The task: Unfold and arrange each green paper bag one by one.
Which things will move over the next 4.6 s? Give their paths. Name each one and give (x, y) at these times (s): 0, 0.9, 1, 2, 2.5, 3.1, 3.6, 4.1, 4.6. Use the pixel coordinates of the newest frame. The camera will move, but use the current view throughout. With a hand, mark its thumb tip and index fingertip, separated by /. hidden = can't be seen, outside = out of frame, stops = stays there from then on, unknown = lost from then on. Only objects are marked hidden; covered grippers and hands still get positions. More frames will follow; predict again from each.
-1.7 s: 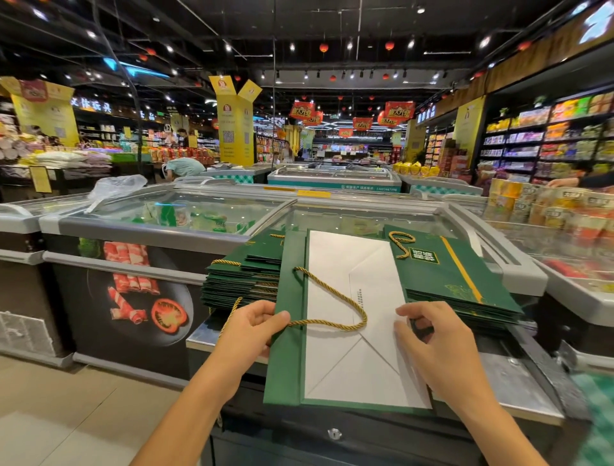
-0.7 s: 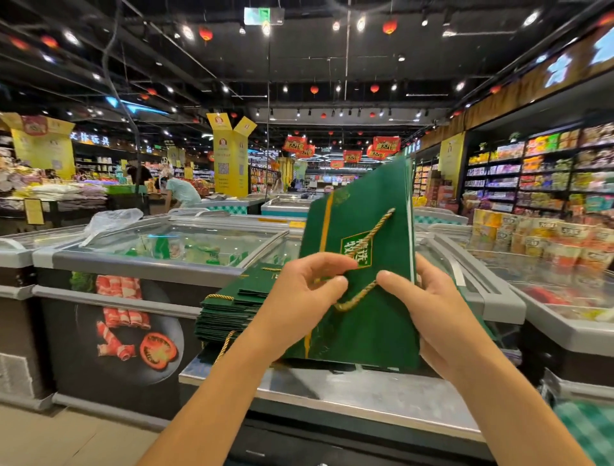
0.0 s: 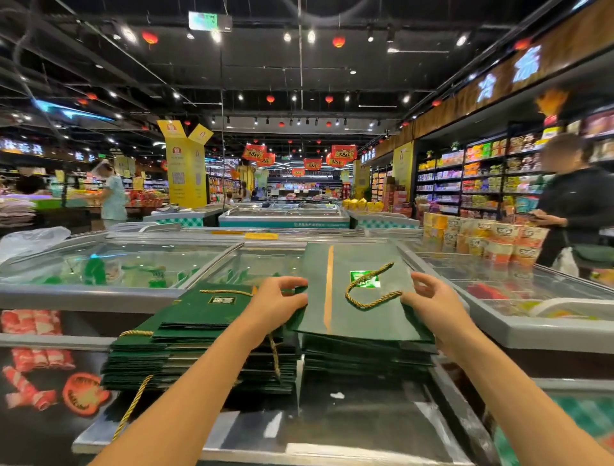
green paper bag with gold rope handles: (357, 290) (368, 309) (363, 309) (358, 307) stops
green paper bag with gold rope handles: (216, 306) (216, 306) (216, 306) (216, 306) (233, 308) (238, 314) (243, 359) (246, 356) (260, 375)
left hand: (307, 296)/(309, 280) (339, 288)/(336, 275) (345, 294)/(341, 282) (285, 291)/(283, 289) (187, 311)/(171, 326) (167, 351)/(154, 339) (161, 412)/(173, 404) (168, 423)/(159, 389) (178, 459)/(165, 436)
right hand: (399, 296)/(406, 278) (375, 293)/(380, 280) (367, 300)/(376, 285) (344, 281)/(345, 284) (257, 307)/(286, 318) (273, 337)/(297, 335) (291, 412)/(304, 403) (300, 408)/(299, 407) (226, 427)/(234, 421)

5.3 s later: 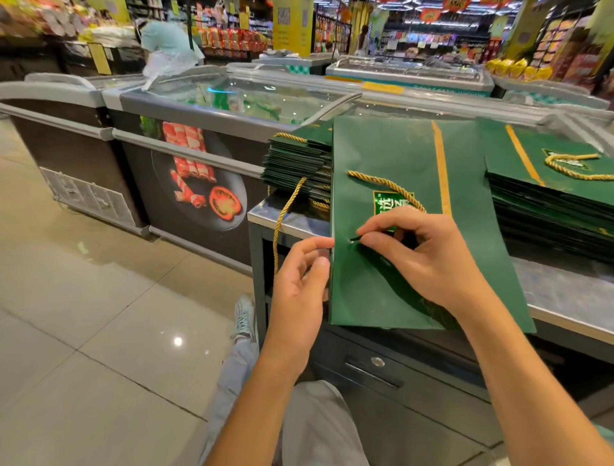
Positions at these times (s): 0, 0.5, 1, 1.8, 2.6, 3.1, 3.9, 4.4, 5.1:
green paper bag with gold rope handles: (417, 219) (415, 218) (412, 219) (421, 220) (419, 220) (417, 221) (414, 227) (426, 178) (451, 137)
left hand: (325, 258)/(338, 244) (341, 243)/(347, 220) (350, 242)/(355, 219) (328, 243)/(320, 237) (344, 268)/(324, 242) (347, 266)/(328, 241) (330, 247)/(334, 238) (327, 155)/(331, 147) (323, 95)/(345, 82)
right hand: (365, 241)/(360, 236) (363, 243)/(356, 234) (368, 240)/(344, 232) (360, 244)/(336, 231) (402, 224)/(396, 222) (401, 226)/(395, 224) (457, 232)/(473, 216) (522, 145)/(538, 128) (557, 109)/(547, 116)

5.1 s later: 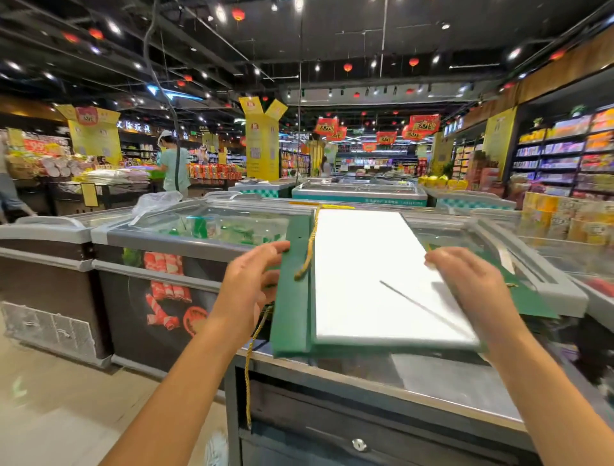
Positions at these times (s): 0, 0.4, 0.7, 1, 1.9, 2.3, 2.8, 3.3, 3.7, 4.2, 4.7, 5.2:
green paper bag with gold rope handles: (365, 281) (359, 329) (359, 338) (354, 341) (358, 352) (358, 366) (359, 373) (359, 371) stops
left hand: (277, 256)/(291, 247) (299, 322)/(294, 301) (298, 320)/(291, 313) (300, 322)/(293, 315) (297, 329)/(291, 321) (297, 339)/(293, 316) (298, 339)/(293, 318) (299, 338)/(296, 313) (299, 338)/(298, 310) (298, 339)/(298, 311) (287, 321)/(302, 305) (300, 320)/(300, 303)
right hand: (423, 259)/(422, 262) (408, 326)/(406, 315) (395, 335)/(398, 323) (355, 304)/(355, 299) (338, 277)/(341, 272) (328, 303)/(326, 295) (326, 322)/(320, 317) (326, 325)/(318, 317) (321, 323)/(317, 313) (315, 321)/(312, 315) (315, 319)/(308, 312) (317, 316)/(304, 304)

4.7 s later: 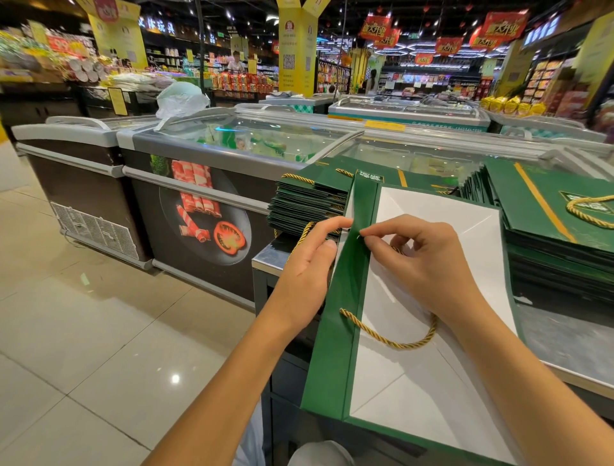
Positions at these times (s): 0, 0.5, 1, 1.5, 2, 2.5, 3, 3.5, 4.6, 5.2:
green paper bag with gold rope handles: (417, 307) (422, 306) (422, 304) (422, 306) (416, 308) (414, 308) (410, 309) (413, 310) outside (581, 195)
left hand: (334, 241)/(355, 222) (352, 240)/(353, 220) (355, 235)/(361, 231) (323, 223)/(329, 227) (357, 256)/(352, 210) (357, 258)/(352, 212) (352, 256)/(346, 208) (347, 257)/(340, 217) (473, 51)/(497, 44) (531, 187)/(517, 166)
right hand: (370, 241)/(362, 232) (373, 238)/(358, 221) (372, 241)/(359, 226) (366, 250)/(356, 230) (369, 251)/(364, 227) (394, 249)/(395, 232) (411, 235)/(407, 231) (483, 280)/(498, 252) outside outside

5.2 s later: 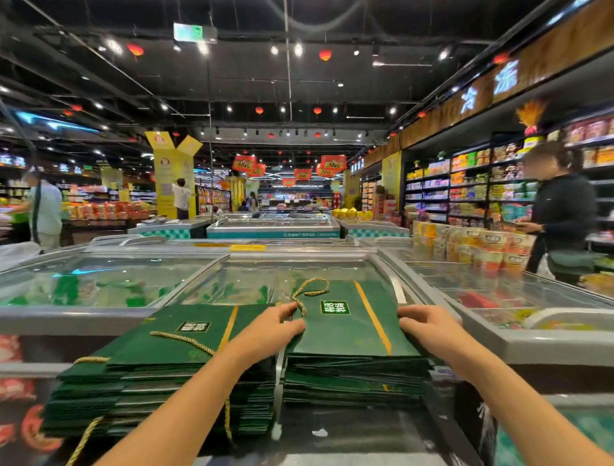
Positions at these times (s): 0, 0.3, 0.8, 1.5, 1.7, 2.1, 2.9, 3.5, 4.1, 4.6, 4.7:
green paper bag with gold rope handles: (345, 317) (345, 325) (340, 334) (347, 323) stops
green paper bag with gold rope handles: (192, 333) (192, 333) (192, 333) (193, 334) (186, 334) (159, 339) (161, 393) (151, 444) (152, 453) outside outside
left hand: (307, 323)/(302, 302) (328, 302)/(322, 284) (334, 331)/(327, 312) (155, 340)/(126, 348) (147, 332)/(126, 332) (88, 360)/(78, 357) (79, 465)/(71, 420) (87, 461)/outside outside outside outside
right hand: (401, 323)/(396, 313) (359, 308)/(366, 289) (343, 334)/(351, 314) (219, 342)/(262, 348) (211, 341)/(255, 350) (223, 344)/(242, 348) outside (213, 416)/(201, 392) (218, 380)/(241, 380) (162, 419)/(193, 417) (162, 424)/(174, 409)

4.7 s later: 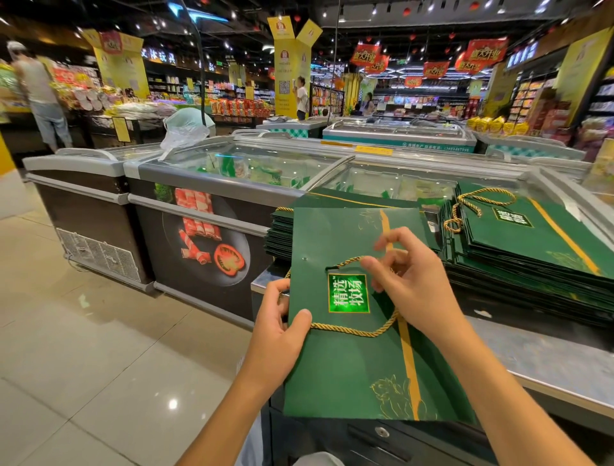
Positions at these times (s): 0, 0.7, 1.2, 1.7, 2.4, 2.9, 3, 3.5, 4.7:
green paper bag with gold rope handles: (369, 307) (373, 324) (366, 323) (366, 320) (364, 320) (368, 318) (368, 317) (364, 320) (364, 323)
left hand: (307, 310)/(306, 288) (318, 287)/(310, 280) (317, 291)/(313, 278) (316, 291)/(311, 281) (317, 288)/(318, 278) (313, 271)/(321, 263) (312, 269)/(316, 267) (304, 276)/(298, 264) (307, 283)/(298, 263)
right hand: (364, 261)/(372, 253) (332, 261)/(328, 253) (331, 274)/(323, 263) (327, 276)/(323, 271) (331, 275)/(314, 257) (329, 276)/(319, 260) (328, 274)/(317, 259) (327, 279)/(312, 255) (353, 260)/(350, 263)

